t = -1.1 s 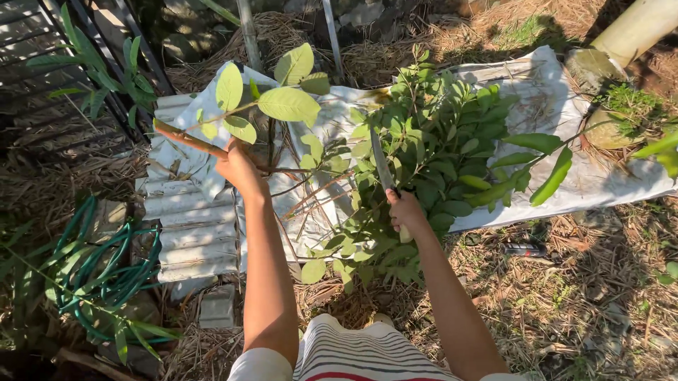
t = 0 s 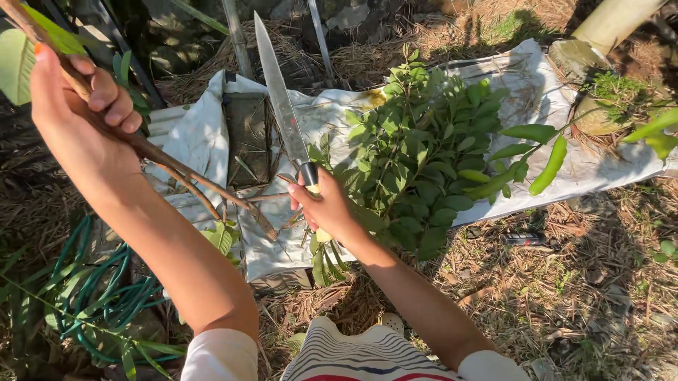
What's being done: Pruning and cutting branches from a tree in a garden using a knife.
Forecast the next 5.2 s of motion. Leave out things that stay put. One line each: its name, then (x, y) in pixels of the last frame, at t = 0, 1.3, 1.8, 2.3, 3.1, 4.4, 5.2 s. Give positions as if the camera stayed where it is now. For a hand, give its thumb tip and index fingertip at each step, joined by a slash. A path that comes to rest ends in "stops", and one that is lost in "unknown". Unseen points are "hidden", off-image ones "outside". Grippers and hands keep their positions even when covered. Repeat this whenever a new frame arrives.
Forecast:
long knife with pale handle: (295, 143) (513, 45) (439, 108) (436, 112) (428, 125) (522, 36) (462, 171)
thick forked leafy branch: (148, 151) (407, 103) (406, 99) (407, 85) (415, 78) (411, 98) (413, 91)
left hand: (39, 64)/(84, 84) (390, 59)/(395, 85) (384, 48)/(388, 72) (394, 47)/(398, 71) (399, 59)/(399, 82) (394, 55)/(394, 77) (385, 66)/(393, 84)
right hand: (291, 188)/(301, 186) (500, 100)/(504, 104) (443, 121)/(447, 136) (438, 128)/(448, 131) (426, 132)/(436, 134) (517, 70)/(508, 88) (466, 175)/(467, 190)

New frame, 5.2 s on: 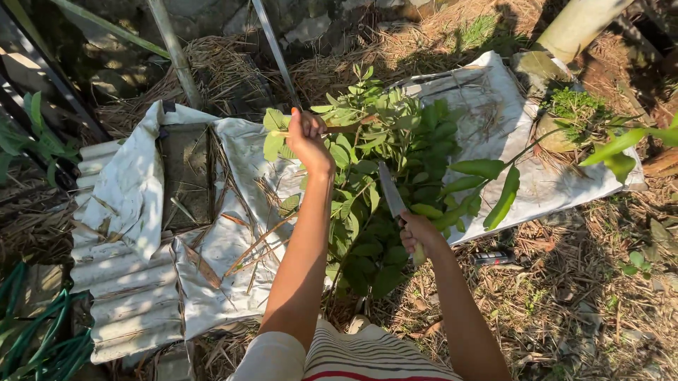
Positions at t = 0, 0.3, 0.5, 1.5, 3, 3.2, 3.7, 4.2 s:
long knife with pale handle: (397, 206) (399, 246) (420, 245) (490, 293) (461, 204) (456, 226) (416, 242) (409, 236)
thick forked leafy branch: (339, 127) (346, 147) (357, 154) (375, 139) stops
thin leafy twig: hidden hidden hidden (374, 232) (444, 87) (417, 128) (424, 162) (424, 162)
left hand: (294, 112)/(305, 131) (308, 151)/(325, 153) (325, 165)/(340, 163) (440, 251)/(437, 238) (419, 94)/(423, 96) (381, 172)/(386, 163) (343, 223)/(347, 217) (390, 237)/(390, 226)
right hand: (401, 211)/(403, 226) (405, 251)/(409, 268) (424, 255)/(422, 270) (480, 306)/(476, 318) (452, 222)/(450, 233) (448, 243)/(446, 251) (411, 258)/(411, 264) (404, 242)/(402, 246)

